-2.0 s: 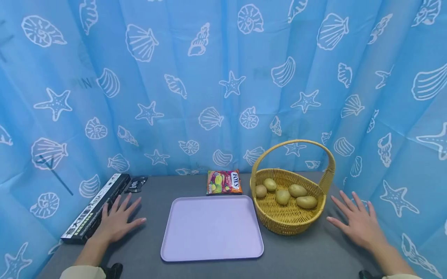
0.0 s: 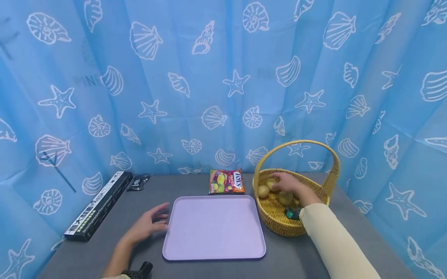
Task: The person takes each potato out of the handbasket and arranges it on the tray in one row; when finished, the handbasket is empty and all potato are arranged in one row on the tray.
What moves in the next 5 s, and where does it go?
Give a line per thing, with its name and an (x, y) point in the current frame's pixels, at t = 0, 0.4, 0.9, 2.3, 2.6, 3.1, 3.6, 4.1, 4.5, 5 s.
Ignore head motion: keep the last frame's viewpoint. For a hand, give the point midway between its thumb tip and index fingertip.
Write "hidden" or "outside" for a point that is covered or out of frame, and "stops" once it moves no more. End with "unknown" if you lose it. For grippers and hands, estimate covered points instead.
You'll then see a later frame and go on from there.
yellow-green potato: (272, 184) (271, 185) (271, 185) (238, 202) (214, 215) (193, 209) (178, 214) (176, 219) stops
right hand: (274, 183) (275, 185) (274, 187) (238, 202) (214, 215) (193, 209) (179, 215) (178, 220) (180, 218) (201, 210)

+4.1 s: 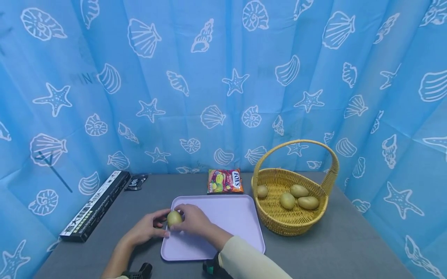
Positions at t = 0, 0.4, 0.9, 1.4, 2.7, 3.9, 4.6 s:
right hand: (177, 220) (179, 218) (200, 210) (235, 200) (262, 192) (268, 187) (253, 198)

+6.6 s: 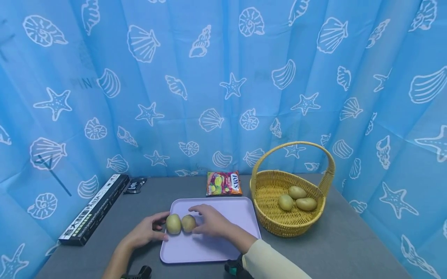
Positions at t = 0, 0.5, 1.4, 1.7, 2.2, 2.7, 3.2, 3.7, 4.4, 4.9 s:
round yellow-green potato: (286, 202) (286, 202) (286, 202) (286, 202) (286, 202) (282, 198) (276, 189) (269, 195) (233, 204) (211, 214)
right hand: (195, 221) (212, 207) (257, 193) (268, 189) (281, 197) (283, 201) (276, 193) (268, 197) (233, 204) (211, 213)

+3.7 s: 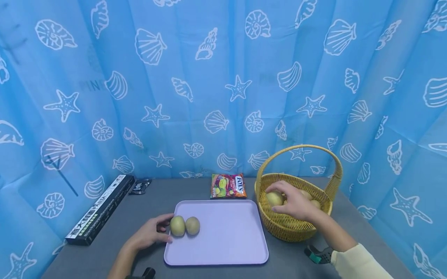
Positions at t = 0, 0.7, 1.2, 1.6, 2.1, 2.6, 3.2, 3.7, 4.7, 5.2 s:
round yellow-green potato: (275, 199) (238, 208) (215, 217) (208, 224) stops
oval tan potato: (305, 195) (305, 195) (305, 195) (305, 195) (305, 195) (305, 195) (305, 195) (301, 197) (296, 202) (289, 205)
right hand: (273, 201) (237, 208) (215, 216) (208, 223) (208, 223) (224, 211) (259, 201) (279, 191) (297, 203) (288, 203)

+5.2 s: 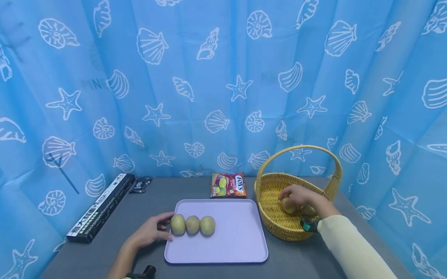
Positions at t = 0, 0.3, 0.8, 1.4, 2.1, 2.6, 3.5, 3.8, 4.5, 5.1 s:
oval tan potato: (289, 205) (289, 205) (278, 199) (250, 207) (226, 222) (223, 224) stops
right hand: (288, 202) (287, 204) (277, 202) (250, 207) (227, 221) (223, 223) (222, 225) (226, 221) (257, 197) (287, 201)

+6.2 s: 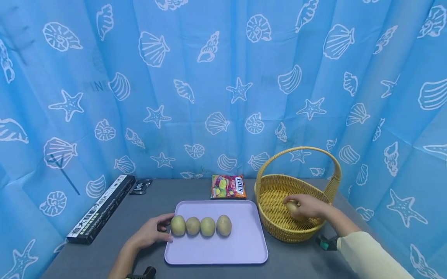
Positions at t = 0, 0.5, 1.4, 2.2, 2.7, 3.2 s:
long tan potato: (293, 208) (280, 206) (241, 222) stops
right hand: (293, 210) (277, 201) (241, 223) (238, 225) (239, 226) (241, 227)

